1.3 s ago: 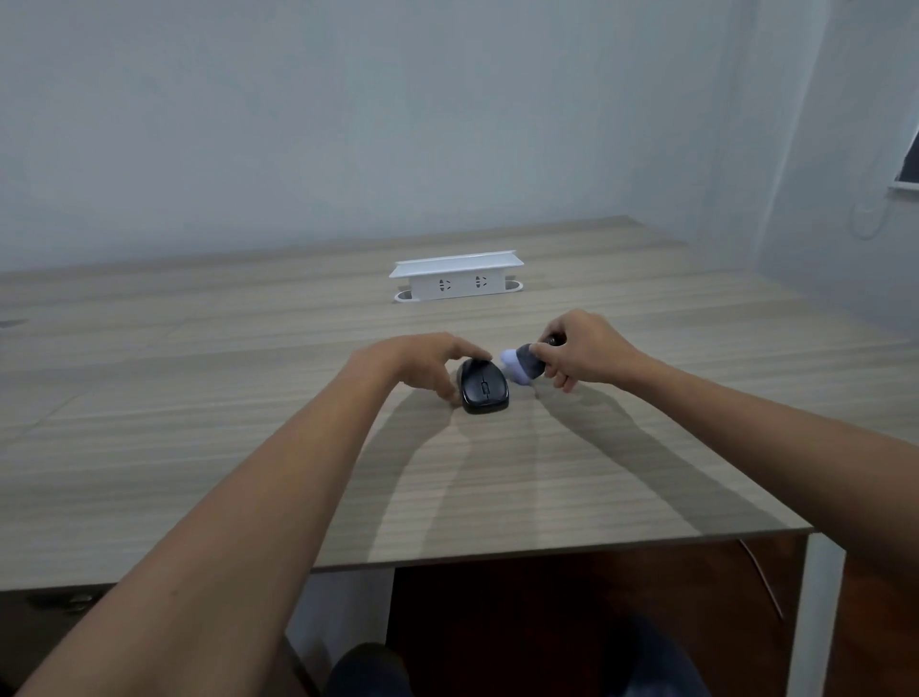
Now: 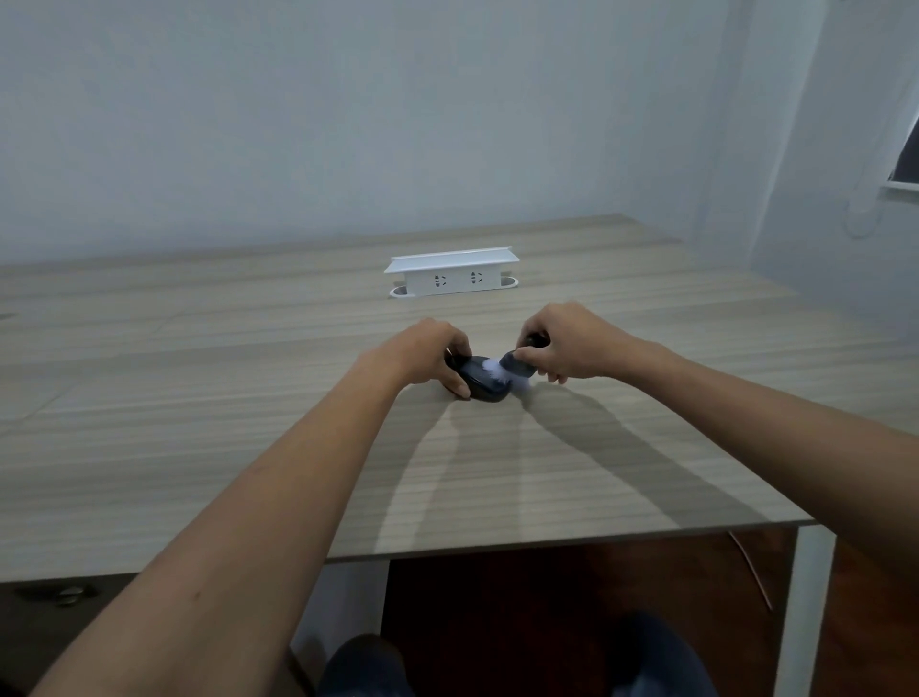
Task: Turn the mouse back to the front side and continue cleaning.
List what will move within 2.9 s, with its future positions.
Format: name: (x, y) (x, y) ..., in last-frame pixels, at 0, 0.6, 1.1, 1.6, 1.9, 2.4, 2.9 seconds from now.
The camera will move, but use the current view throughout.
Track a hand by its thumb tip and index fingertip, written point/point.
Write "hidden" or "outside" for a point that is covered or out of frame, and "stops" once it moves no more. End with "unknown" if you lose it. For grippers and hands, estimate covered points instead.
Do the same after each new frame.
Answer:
black computer mouse: (478, 379) (475, 377) (476, 376) (473, 378) (473, 377) (472, 375) (448, 362)
black-handled cleaning brush with white bristles: (517, 364) (508, 370) (525, 368) (509, 369) (506, 366) (519, 356) (523, 339)
left hand: (465, 396)/(464, 360) (466, 396)/(463, 360) (464, 395)/(463, 359) (464, 395)/(463, 358) (464, 394)/(464, 356) (463, 392)/(450, 364) (442, 373)/(418, 373)
right hand: (522, 349)/(528, 360) (516, 356)/(513, 362) (533, 357)/(525, 358) (516, 359)/(507, 361) (509, 350)/(501, 350) (531, 345)/(521, 349) (540, 344)/(513, 336)

